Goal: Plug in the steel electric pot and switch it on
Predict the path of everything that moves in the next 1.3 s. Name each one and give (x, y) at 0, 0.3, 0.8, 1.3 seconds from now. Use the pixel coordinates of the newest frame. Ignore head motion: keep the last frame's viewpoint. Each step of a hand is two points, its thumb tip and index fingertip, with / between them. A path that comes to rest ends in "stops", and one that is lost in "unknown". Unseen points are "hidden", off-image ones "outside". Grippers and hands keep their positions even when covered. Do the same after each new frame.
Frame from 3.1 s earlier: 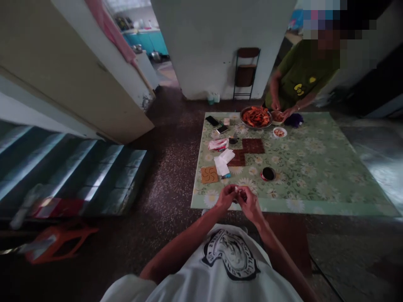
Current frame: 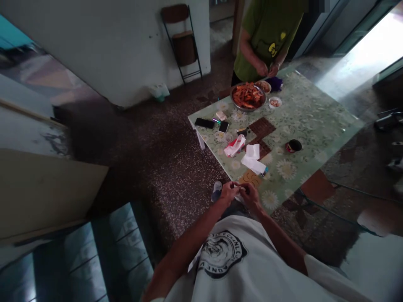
small crumpled white tissue: (237, 185) (242, 175) (244, 168) (244, 167)
left hand: (242, 188)/(239, 186) (231, 171)/(228, 171) (192, 148)/(191, 151) (197, 126)/(200, 121)
right hand: (240, 189)/(240, 187) (246, 174)/(243, 173) (249, 168)/(249, 166) (240, 175)/(242, 178)

